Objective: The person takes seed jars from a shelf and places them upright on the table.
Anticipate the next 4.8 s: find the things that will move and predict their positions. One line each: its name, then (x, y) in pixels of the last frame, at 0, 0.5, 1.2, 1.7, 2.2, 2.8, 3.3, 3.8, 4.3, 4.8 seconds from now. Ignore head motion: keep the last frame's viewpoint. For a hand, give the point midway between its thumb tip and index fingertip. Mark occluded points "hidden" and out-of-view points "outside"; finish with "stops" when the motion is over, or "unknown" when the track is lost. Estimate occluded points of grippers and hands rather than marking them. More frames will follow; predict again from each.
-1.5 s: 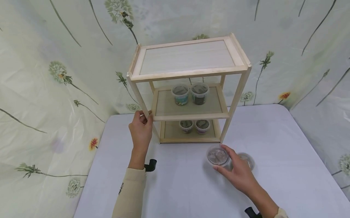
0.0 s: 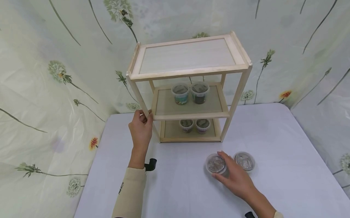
right hand: (220, 161) (221, 162) (226, 163) (227, 163) (228, 163) (229, 164) (230, 168) (231, 171) (229, 172) (224, 172)

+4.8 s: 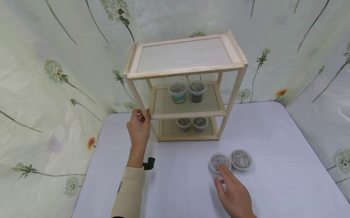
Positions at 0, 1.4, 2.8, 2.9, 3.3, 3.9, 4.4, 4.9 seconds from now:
right hand: (221, 169) (219, 152) (223, 126) (223, 124) (218, 110) (211, 101) (207, 90) (206, 86)

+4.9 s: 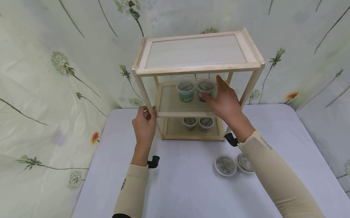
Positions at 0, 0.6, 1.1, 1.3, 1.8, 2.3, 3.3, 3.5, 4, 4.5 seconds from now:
dark-labelled seed jar with foil lid: (206, 89) (206, 89) (206, 89) (207, 89) (209, 91) (209, 99) (209, 117) (210, 121) (205, 137) (202, 149)
right hand: (215, 85) (212, 86) (213, 87) (213, 87) (215, 90) (215, 98) (215, 117) (216, 121) (210, 137) (207, 148)

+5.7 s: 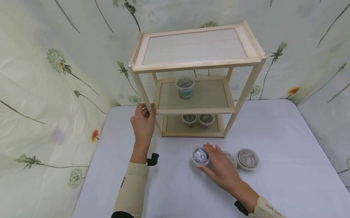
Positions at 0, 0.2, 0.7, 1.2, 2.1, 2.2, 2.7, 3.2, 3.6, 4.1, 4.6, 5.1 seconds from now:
right hand: (207, 155) (207, 155) (207, 156) (207, 157) (206, 157) (206, 157) (208, 157) (208, 157) (209, 157) (206, 156) (206, 148) (209, 127)

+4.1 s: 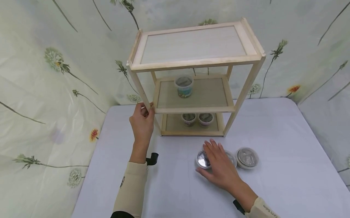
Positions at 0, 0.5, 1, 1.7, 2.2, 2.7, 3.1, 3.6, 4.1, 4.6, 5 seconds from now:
right hand: (205, 155) (205, 147) (209, 126) (202, 101) (200, 89) (196, 84) stops

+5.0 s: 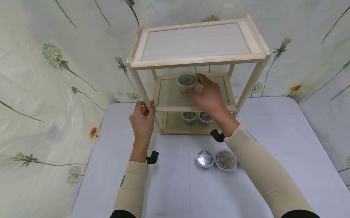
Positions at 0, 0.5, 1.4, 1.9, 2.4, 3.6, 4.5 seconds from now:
teal-labelled seed jar with foil lid: (187, 82) (188, 88) (185, 119) (187, 143) (185, 152) (186, 158) (187, 158)
right hand: (196, 83) (197, 89) (195, 121) (195, 142) (193, 151) (195, 157) (196, 158)

